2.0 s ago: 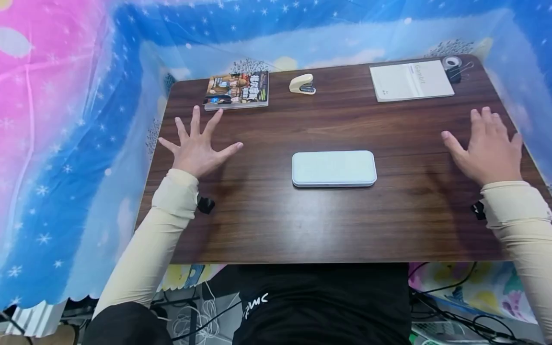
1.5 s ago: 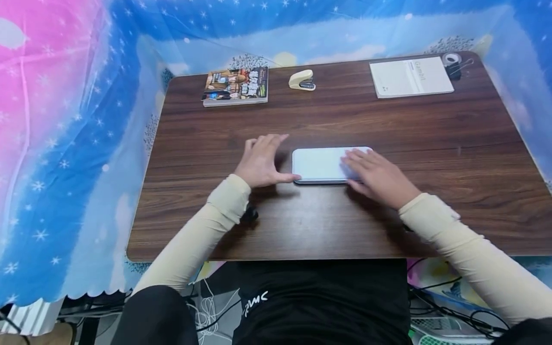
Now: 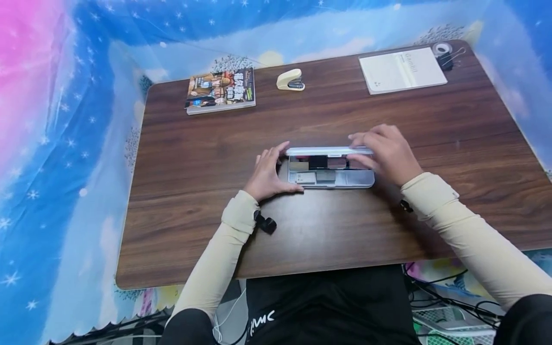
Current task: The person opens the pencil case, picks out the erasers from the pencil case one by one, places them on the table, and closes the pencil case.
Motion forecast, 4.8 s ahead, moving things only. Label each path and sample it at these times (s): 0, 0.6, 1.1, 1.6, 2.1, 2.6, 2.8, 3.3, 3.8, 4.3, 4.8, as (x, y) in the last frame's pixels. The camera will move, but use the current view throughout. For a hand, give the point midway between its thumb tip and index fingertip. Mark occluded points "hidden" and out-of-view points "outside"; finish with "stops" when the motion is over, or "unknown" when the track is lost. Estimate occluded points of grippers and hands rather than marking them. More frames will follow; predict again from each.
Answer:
pale blue pencil case: (331, 168) (332, 155) (333, 156) (332, 152) stops
pink eraser: hidden (361, 164) (361, 164) (361, 164) (361, 162) (360, 162) (358, 160) (384, 132) (397, 108) stops
right hand: (340, 152) (362, 112) (359, 124) (363, 123) (356, 163) (355, 162) (353, 160) (378, 133) (386, 107) (389, 107) (377, 122)

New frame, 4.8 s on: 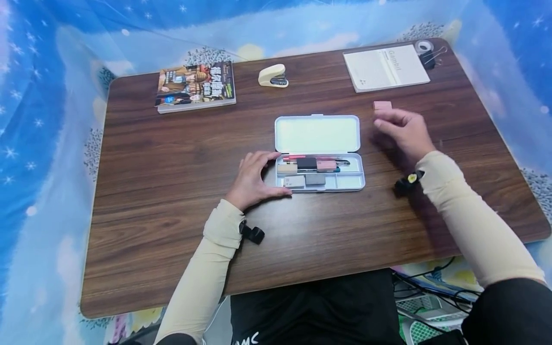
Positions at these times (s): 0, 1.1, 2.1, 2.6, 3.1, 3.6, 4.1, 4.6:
pink eraser: (326, 165) (327, 164) (411, 102) stops
black eraser: (307, 164) (307, 164) (307, 164) (307, 164) (307, 164) (307, 164) (307, 163) (328, 145)
right hand: (363, 122) (326, 162) (403, 102) (403, 104) (398, 109) (316, 160) (306, 163) (328, 145)

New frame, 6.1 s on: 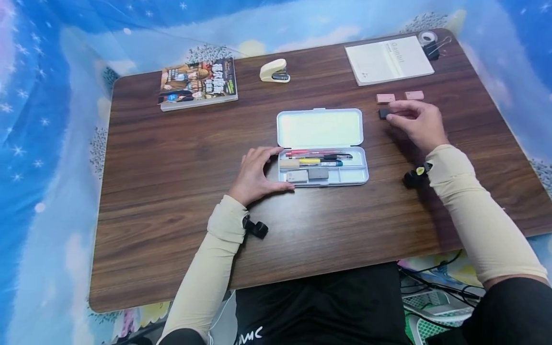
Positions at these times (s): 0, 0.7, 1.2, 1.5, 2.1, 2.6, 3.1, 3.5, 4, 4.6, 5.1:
beige eraser: (290, 164) (289, 163) (291, 161) (316, 146) (417, 114) stops
gray eraser: (318, 173) (318, 173) (318, 173) (318, 173) (318, 173) (318, 173) (318, 173) (318, 173) (318, 173) (324, 167) (390, 123)
right hand: (375, 116) (288, 164) (291, 159) (318, 144) (411, 110) (411, 109) (401, 114) (332, 164) (317, 173) (324, 166) (385, 126)

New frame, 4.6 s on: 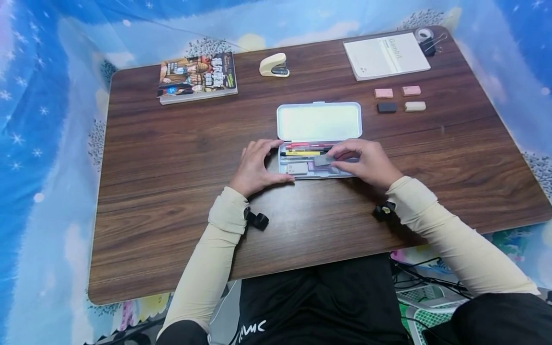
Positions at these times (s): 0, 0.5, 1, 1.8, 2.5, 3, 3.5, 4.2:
gray eraser: (323, 160) (389, 118) stops
off-white eraser with marks: (298, 169) (298, 169) (298, 169) (298, 169) (296, 168) (297, 168) (354, 131) (416, 122)
right hand: (324, 160) (383, 121) (384, 123) (369, 123) (298, 168) (296, 168) (353, 136) (410, 124)

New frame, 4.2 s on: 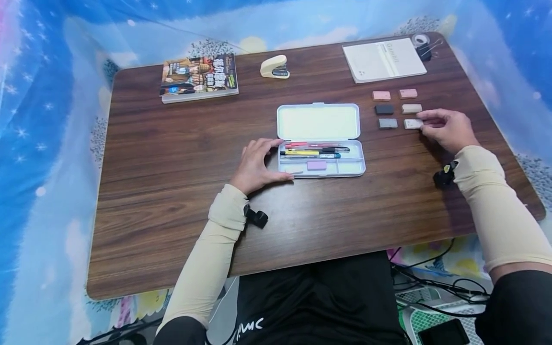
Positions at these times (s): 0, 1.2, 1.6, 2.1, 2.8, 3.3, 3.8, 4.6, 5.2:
small white eraser: (295, 168) (295, 168) (295, 168) (297, 167) (380, 134) (418, 138) stops
right hand: (407, 126) (325, 153) (293, 168) (291, 169) (376, 136) (412, 138) (410, 138) (328, 159) (311, 170)

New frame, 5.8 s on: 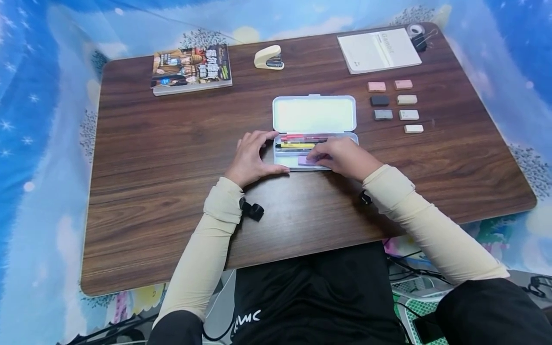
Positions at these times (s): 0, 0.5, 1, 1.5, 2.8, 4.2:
pale blue pencil case: (316, 133) (316, 133) (316, 133) (316, 133) (316, 133) (320, 150)
purple eraser: (307, 161) (308, 161) (366, 129) (385, 130) stops
right hand: (305, 162) (307, 160) (362, 134) (380, 132) (350, 106) (360, 150)

